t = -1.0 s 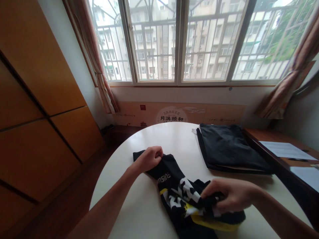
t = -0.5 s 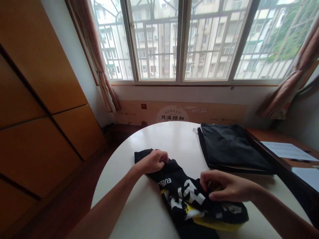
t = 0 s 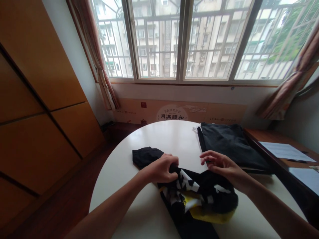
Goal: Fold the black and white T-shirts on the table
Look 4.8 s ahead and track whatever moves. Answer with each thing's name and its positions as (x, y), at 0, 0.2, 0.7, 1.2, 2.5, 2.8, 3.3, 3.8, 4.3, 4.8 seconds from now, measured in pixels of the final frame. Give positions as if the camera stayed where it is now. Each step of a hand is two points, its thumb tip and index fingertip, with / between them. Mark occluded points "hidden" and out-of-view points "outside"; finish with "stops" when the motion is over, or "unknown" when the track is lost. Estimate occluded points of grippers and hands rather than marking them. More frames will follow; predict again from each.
black T-shirt with white and yellow print: (187, 193) (185, 187) (183, 187) (183, 189) (186, 181) (185, 172) (182, 166) (179, 153) stops
left hand: (174, 176)/(176, 172) (167, 160)/(164, 159) (173, 160)/(169, 164) (168, 167)/(168, 171) (168, 176)/(165, 169) (163, 149)/(160, 153) (142, 140)/(144, 138) (148, 125)/(146, 121) (166, 163)/(164, 163) (160, 157)/(164, 146)
right hand: (206, 168)/(200, 159) (207, 173)/(199, 162) (206, 165)/(209, 165) (201, 180)/(196, 173) (227, 151)/(234, 146) (226, 145)/(229, 141) (215, 149)/(217, 148) (202, 129)/(203, 125) (195, 150)/(194, 143) (188, 188)/(187, 190)

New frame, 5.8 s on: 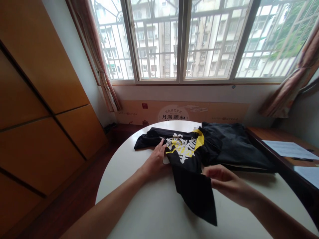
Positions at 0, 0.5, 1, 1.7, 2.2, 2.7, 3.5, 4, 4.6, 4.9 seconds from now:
black T-shirt with white and yellow print: (183, 154) (180, 157) (177, 180) (178, 187) (165, 182) (167, 168) (168, 173) (166, 170) stops
left hand: (171, 164)/(169, 146) (162, 154)/(164, 155) (190, 233)/(186, 232) (190, 143)/(190, 140) (155, 129)/(153, 132) (146, 165)/(145, 164) (164, 135)/(160, 131) (152, 134)/(150, 130) (149, 133)/(148, 132) (152, 143)/(153, 143)
right hand: (208, 180)/(204, 179) (208, 176)/(207, 178) (243, 160)/(239, 170) (223, 181)/(228, 181) (211, 169)/(209, 160) (221, 132)/(217, 132) (169, 153)/(172, 143) (175, 147)/(180, 139) (161, 222)/(162, 207) (189, 231)/(194, 229)

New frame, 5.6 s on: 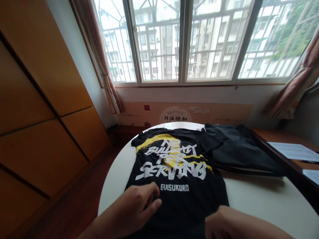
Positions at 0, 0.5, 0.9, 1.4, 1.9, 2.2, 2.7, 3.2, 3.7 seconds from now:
left hand: (159, 204)/(158, 203) (139, 137)/(137, 134) (130, 137)/(130, 135) (142, 139)/(143, 136) (144, 139)/(133, 134) (155, 140)/(152, 133) (159, 144)/(156, 137) (160, 145)/(156, 138) (168, 133)/(166, 132)
right hand: outside (181, 171)/(179, 158) (181, 171)/(180, 159) (181, 171)/(179, 159) (181, 171)/(179, 158) (182, 168)/(179, 158) (213, 135)/(214, 136) (215, 131)/(216, 130) (178, 135)/(179, 134)

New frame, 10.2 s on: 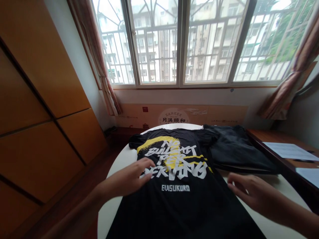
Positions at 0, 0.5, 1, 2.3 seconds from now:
left hand: (152, 175)/(156, 169) (151, 136)/(147, 133) (148, 133)/(137, 132) (162, 130)/(160, 128)
right hand: (226, 186)/(230, 193) (188, 141)/(187, 133) (185, 135)/(191, 131) (182, 131)/(186, 128)

